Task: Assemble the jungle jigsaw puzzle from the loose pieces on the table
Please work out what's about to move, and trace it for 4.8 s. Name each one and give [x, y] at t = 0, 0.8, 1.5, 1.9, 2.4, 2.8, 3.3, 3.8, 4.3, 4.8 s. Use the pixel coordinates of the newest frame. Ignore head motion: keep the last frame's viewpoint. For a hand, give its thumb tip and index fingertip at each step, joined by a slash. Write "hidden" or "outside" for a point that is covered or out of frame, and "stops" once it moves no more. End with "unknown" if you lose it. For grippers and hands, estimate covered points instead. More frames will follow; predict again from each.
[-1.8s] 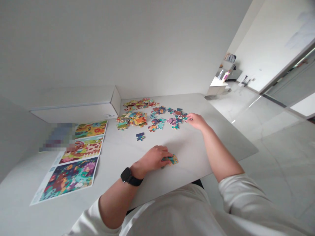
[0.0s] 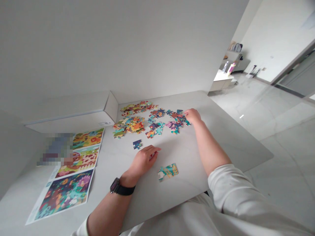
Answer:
purple and green edge puzzle piece: hidden hidden hidden hidden hidden [181, 119] [167, 123] [158, 144] [165, 151] [170, 159]
left hand: [156, 152]/[161, 151] [158, 144]/[161, 139] [174, 134]/[175, 128] [175, 136]/[175, 131] [178, 139]/[179, 133] [177, 139]/[178, 133] [160, 137]/[158, 134] [158, 143]/[154, 143] [165, 150]/[162, 147] [168, 161]/[167, 159]
right hand: [187, 116]/[183, 114] [189, 120]/[187, 116] [185, 120]/[182, 117] [184, 123]/[180, 119] [182, 123]/[179, 123] [181, 120]/[181, 118] [168, 126]/[172, 122] [158, 148]/[162, 142] [166, 150]/[166, 145] [172, 160]/[171, 156]

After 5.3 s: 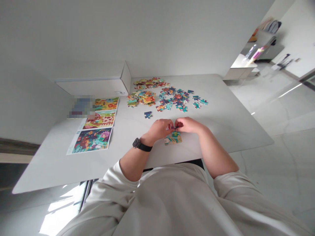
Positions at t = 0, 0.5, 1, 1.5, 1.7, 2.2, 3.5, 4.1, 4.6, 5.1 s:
left hand: [172, 130]/[172, 129] [174, 135]/[172, 128] [174, 135]/[171, 127] [174, 134]/[172, 127] [173, 141]/[176, 133] [166, 132]/[169, 128] [155, 121]/[156, 116] [169, 141]/[175, 137] [165, 132]/[168, 126] [160, 116]/[161, 109]
right hand: [177, 131]/[176, 128] [177, 131]/[176, 129] [176, 131]/[176, 129] [175, 130]/[175, 127] [175, 130]/[174, 127] [181, 117]/[180, 114] [184, 111]/[182, 111] [188, 110]/[185, 109] [191, 109]/[190, 110] [180, 111]/[179, 106]

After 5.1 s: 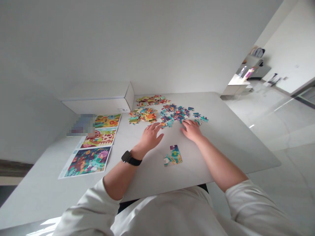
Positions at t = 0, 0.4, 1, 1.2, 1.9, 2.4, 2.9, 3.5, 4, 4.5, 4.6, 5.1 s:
pink and dark purple puzzle piece: hidden hidden hidden hidden hidden [177, 125] [174, 127] [174, 129] [170, 126] [173, 126] [173, 128] [172, 133]
pink flower puzzle piece: hidden hidden hidden hidden hidden hidden [179, 127] [180, 128] [186, 122] stops
left hand: [162, 133]/[163, 126] [171, 133]/[172, 127] [171, 135]/[171, 128] [171, 135]/[172, 129] [171, 134]/[171, 129] [170, 134]/[171, 129] [168, 132]/[169, 129] [168, 132]/[169, 127] [171, 127]/[167, 128] [171, 128]/[167, 129] [173, 129]/[169, 130] [169, 136]/[171, 130]
right hand: [182, 128]/[180, 122] [181, 129]/[180, 125] [180, 128]/[179, 123] [179, 128]/[179, 124] [177, 127]/[176, 120] [179, 127]/[178, 125] [177, 129]/[177, 127] [178, 131]/[176, 128] [187, 118]/[187, 116] [176, 128]/[175, 126] [174, 131]/[174, 130] [178, 132]/[177, 132]

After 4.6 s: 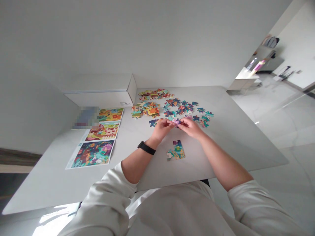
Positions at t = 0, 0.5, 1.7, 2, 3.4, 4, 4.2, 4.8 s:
left hand: [176, 124]/[172, 124] [172, 131]/[174, 125] [173, 131]/[175, 129] [173, 129]/[174, 128] [170, 127]/[171, 123] stops
right hand: [177, 126]/[177, 125] [181, 127]/[180, 127] [196, 120]/[193, 119] [191, 125]/[187, 122] [193, 122]/[192, 119] [185, 126]/[183, 120] [192, 121]/[189, 116] [204, 119]/[203, 117]

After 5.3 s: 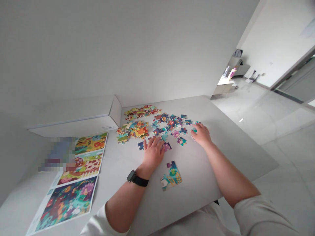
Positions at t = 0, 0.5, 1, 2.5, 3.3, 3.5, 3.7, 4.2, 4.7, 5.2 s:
right hand: [191, 131]/[191, 126] [169, 124]/[168, 120] [165, 123]/[165, 119] [164, 127]/[162, 127] [167, 131]/[165, 127] [164, 136]/[160, 132] [167, 133]/[166, 128] [173, 135]/[172, 133] [183, 138]/[180, 133] [174, 142]/[170, 138]

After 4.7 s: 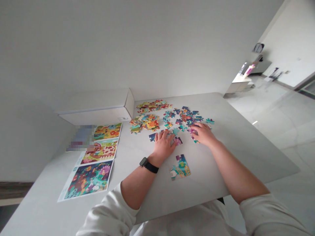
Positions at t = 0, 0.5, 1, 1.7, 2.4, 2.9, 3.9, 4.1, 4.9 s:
left hand: [175, 142]/[174, 136] [176, 142]/[176, 136] [166, 135]/[166, 131] [146, 136]/[146, 132] [151, 137]/[150, 134] [165, 142]/[167, 135] stops
right hand: [192, 133]/[190, 128] [183, 136]/[179, 132] [182, 136]/[178, 132] [185, 135]/[181, 132] [185, 134]/[181, 132] [180, 141]/[178, 141] [196, 125]/[193, 122] [204, 121]/[201, 118] [196, 123]/[196, 121]

